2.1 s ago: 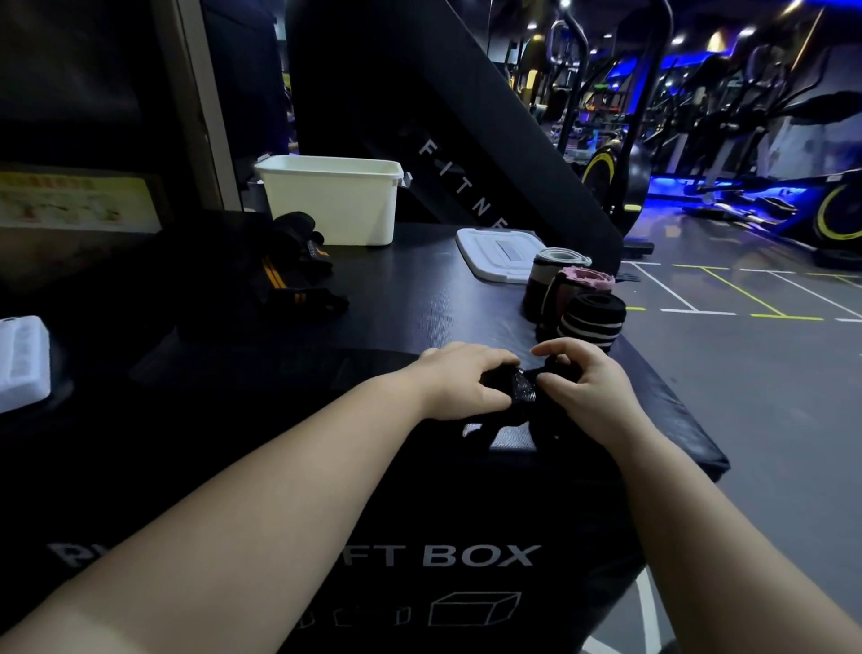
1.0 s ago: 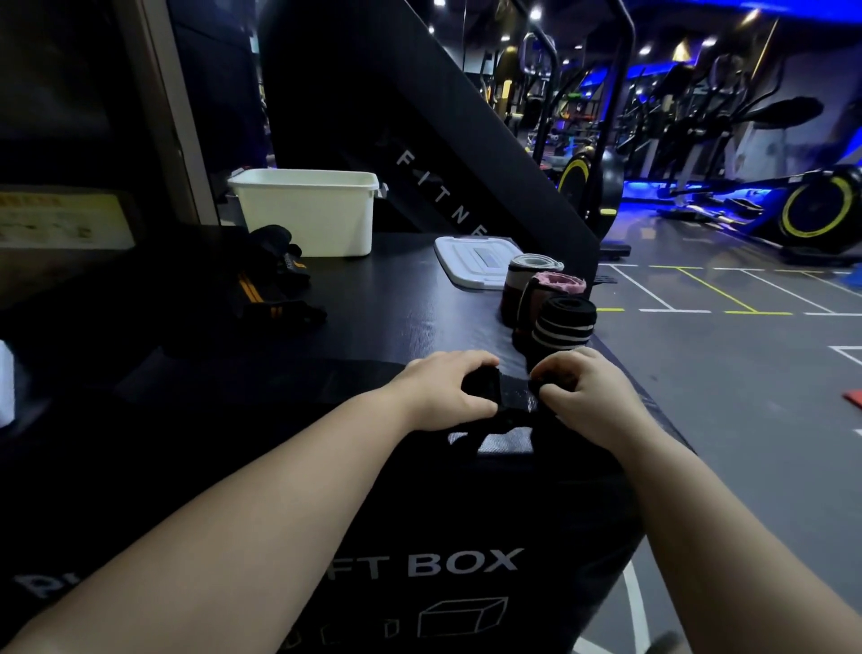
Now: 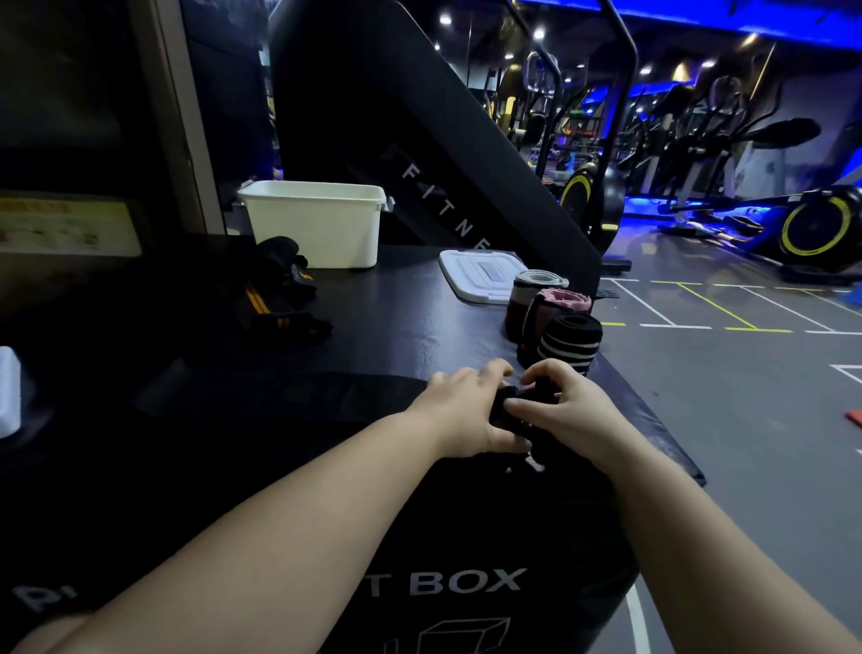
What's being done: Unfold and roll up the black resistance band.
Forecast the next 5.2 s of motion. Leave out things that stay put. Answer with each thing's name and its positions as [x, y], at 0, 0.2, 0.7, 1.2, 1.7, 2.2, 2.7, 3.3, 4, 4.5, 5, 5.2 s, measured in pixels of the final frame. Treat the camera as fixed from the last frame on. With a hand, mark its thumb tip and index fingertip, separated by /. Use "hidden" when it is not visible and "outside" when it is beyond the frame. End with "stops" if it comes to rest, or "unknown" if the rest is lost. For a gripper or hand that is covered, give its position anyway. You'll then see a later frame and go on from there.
black resistance band: [502, 413] [497, 412] [488, 417] [490, 416] [475, 419] [441, 413] [419, 415] [377, 419] [339, 417] [353, 413] [481, 392] [479, 391]
left hand: [531, 441]/[509, 369] [526, 446]/[497, 375] [503, 443]/[492, 390] [502, 438]/[485, 386] [482, 438]/[474, 384] [451, 436]/[432, 376] [411, 431]/[411, 379] [340, 407]/[353, 373] [275, 412]/[275, 376] [317, 416]/[309, 383] [446, 390]/[445, 375] [451, 371]/[443, 373]
right hand: [507, 406]/[522, 385] [509, 412]/[522, 382] [546, 415]/[543, 386] [516, 405]/[521, 402] [518, 423]/[519, 401] [470, 405]/[469, 400] [454, 402]/[449, 385] [417, 402]/[413, 377] [394, 389]/[391, 372] [378, 407]/[392, 390] [491, 392]/[528, 386] [485, 393]/[527, 397]

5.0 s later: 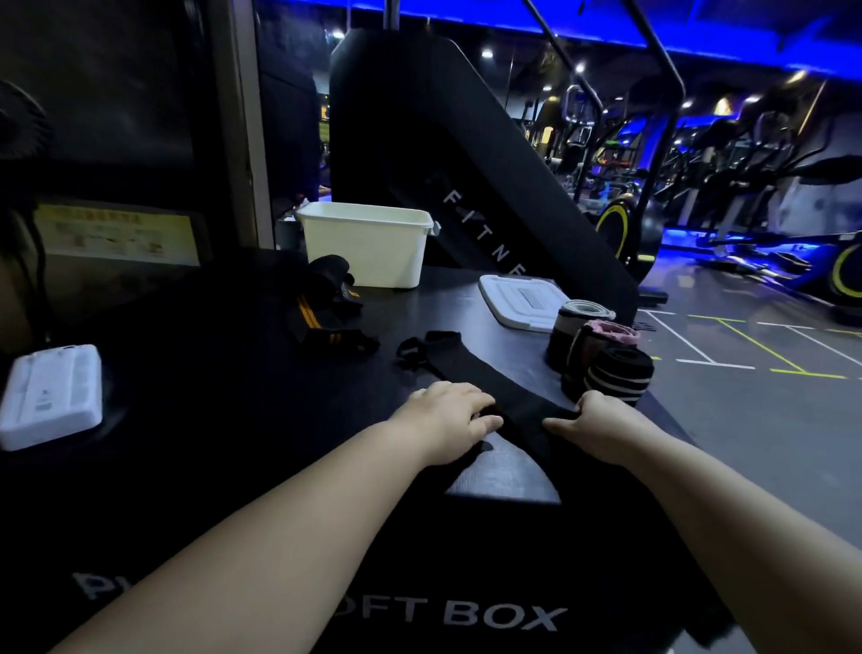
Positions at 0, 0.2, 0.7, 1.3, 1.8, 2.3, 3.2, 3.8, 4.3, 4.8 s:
black resistance band: [528, 418] [526, 417] [478, 396] [465, 382] [478, 382] stops
left hand: [497, 413]/[494, 399] [501, 395]/[491, 397] [461, 354]/[450, 351] [450, 346]/[450, 335] [464, 381]/[463, 370] [476, 425]/[491, 431] [495, 448]/[498, 429] [496, 451]/[490, 450] [491, 441]/[485, 448] [490, 424]/[478, 450]
right hand: [539, 419]/[576, 416] [533, 420]/[576, 426] [475, 369]/[509, 381] [467, 347]/[493, 347] [508, 387]/[499, 417] [496, 457]/[502, 439] [502, 471]/[510, 447] [501, 465]/[507, 452] [500, 475]/[505, 439] [502, 456]/[502, 447]

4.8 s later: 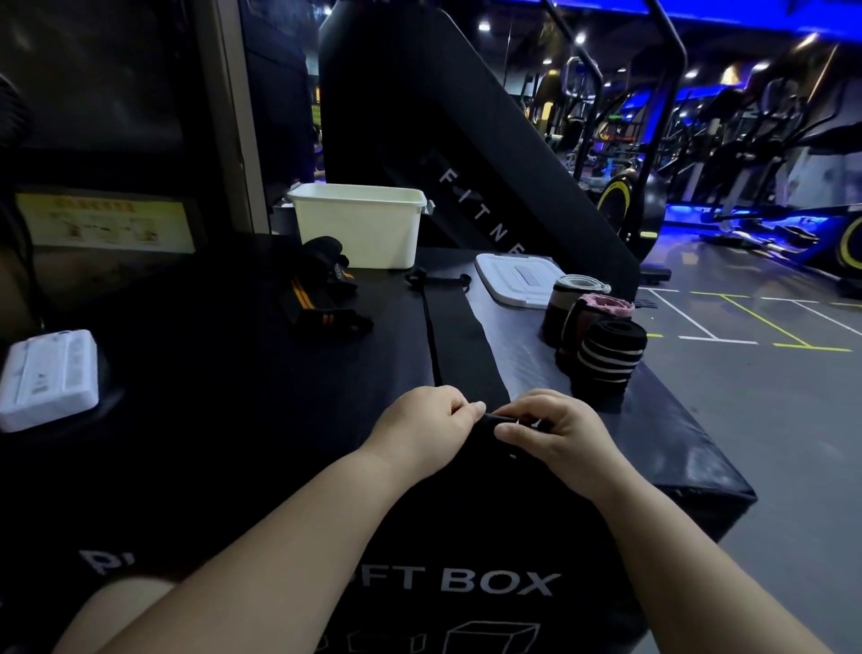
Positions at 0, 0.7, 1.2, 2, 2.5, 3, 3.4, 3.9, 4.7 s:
left hand: [480, 398]/[469, 424] [476, 405]/[477, 416] [469, 392]/[446, 423] [475, 439]/[469, 407] [477, 410]/[469, 408] [472, 389]/[439, 423] [471, 393]/[468, 395] [470, 380]/[458, 401] [478, 434]/[472, 390]
right hand: [492, 429]/[491, 419] [492, 414]/[490, 404] [482, 446]/[487, 409] [486, 419]/[478, 404] [487, 429]/[487, 398] [492, 406]/[487, 405] [491, 403]/[484, 405] [487, 443]/[490, 401] [487, 418]/[489, 396]

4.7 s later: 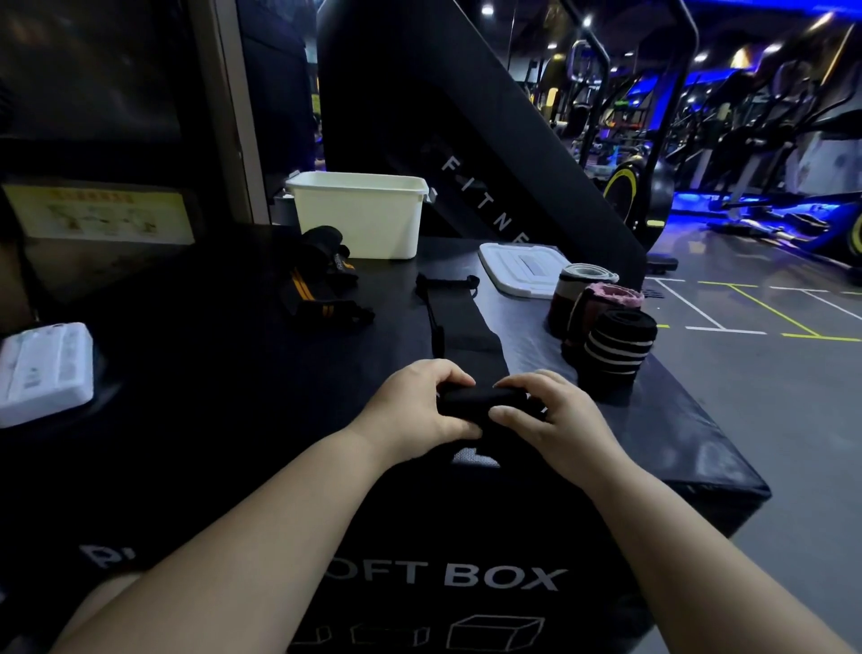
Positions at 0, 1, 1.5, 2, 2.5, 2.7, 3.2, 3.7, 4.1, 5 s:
left hand: [481, 428]/[475, 383] [486, 390]/[468, 399] [480, 377]/[472, 365] [481, 370]/[484, 369] stops
right hand: [490, 412]/[492, 389] [497, 391]/[503, 393] [495, 343]/[511, 353] [475, 362]/[479, 345] [467, 362]/[468, 331] [467, 360]/[470, 327] [463, 352]/[470, 325] [464, 336]/[491, 344] [473, 331]/[494, 342] [472, 327]/[485, 319]

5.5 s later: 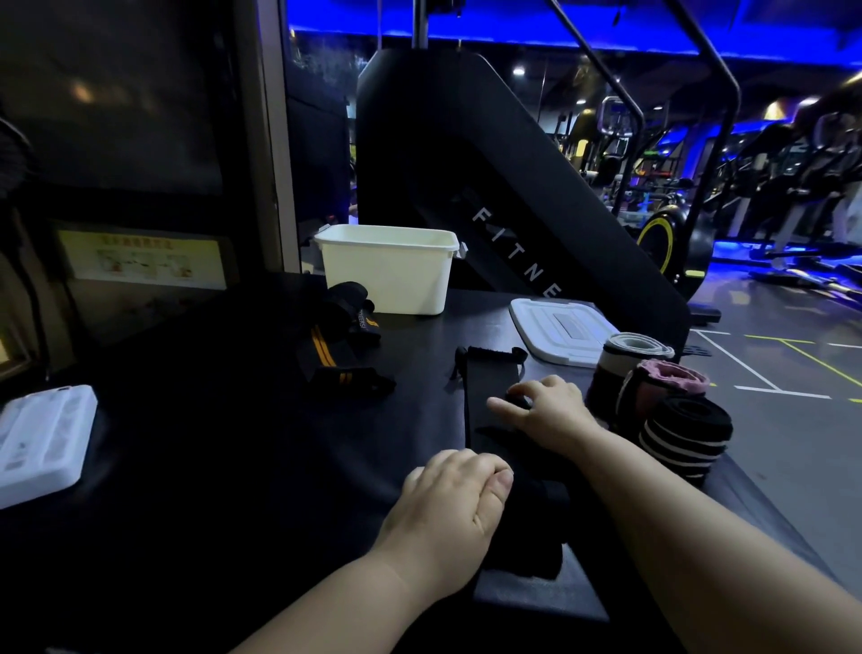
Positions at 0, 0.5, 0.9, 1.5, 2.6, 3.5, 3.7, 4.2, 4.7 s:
black resistance band: [501, 438] [496, 435] [501, 442] [505, 443] [511, 451] [512, 464] [516, 471] [514, 465] [510, 470]
left hand: [508, 476]/[511, 467] [505, 473]/[508, 467] [505, 474]/[511, 466] [504, 472]/[511, 470] [504, 472]/[516, 450] [510, 470]/[484, 476] [507, 459]/[474, 492] [507, 472]/[503, 458] [493, 457]/[493, 456]
right hand: [489, 399]/[504, 397] [470, 449]/[469, 399] [463, 412]/[469, 371] [468, 385]/[472, 362] [521, 519]/[511, 463] [527, 502]/[523, 467] [522, 493]/[524, 477] [522, 478]/[527, 479] [518, 514]/[520, 462]

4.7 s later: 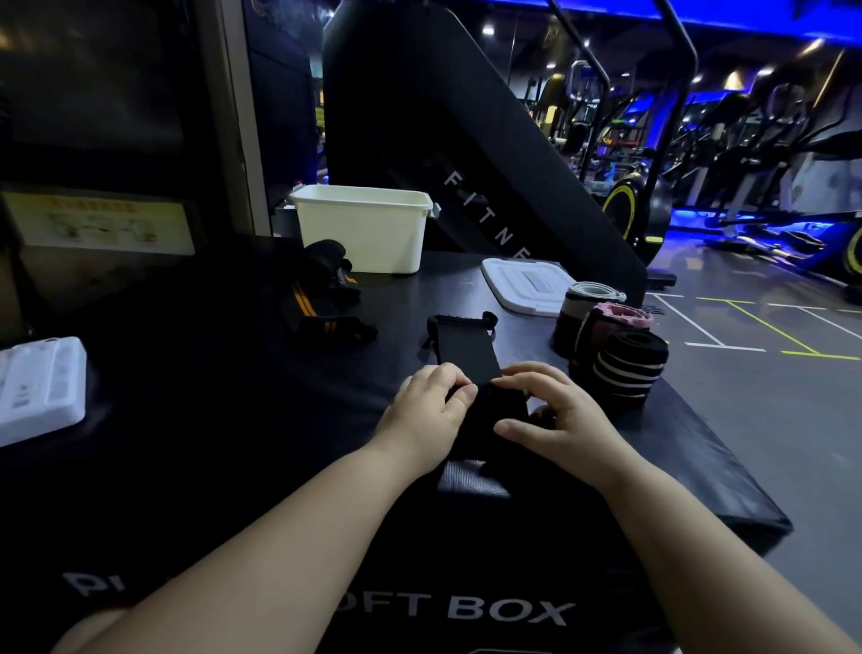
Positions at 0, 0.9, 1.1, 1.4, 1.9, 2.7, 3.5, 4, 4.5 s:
left hand: [469, 384]/[469, 384] [482, 407]/[474, 376] [482, 401]/[475, 381] [484, 392]/[470, 392] [484, 392]/[480, 373] [482, 434]/[483, 373] [488, 402]/[481, 377] [488, 413]/[482, 370] [491, 400]/[471, 366]
right hand: [491, 425]/[492, 384] [500, 423]/[494, 384] [499, 417]/[498, 385] [505, 408]/[499, 392] [503, 394]/[503, 385] [495, 427]/[504, 390] [506, 434]/[507, 384] [509, 404]/[508, 390] [509, 400]/[504, 377]

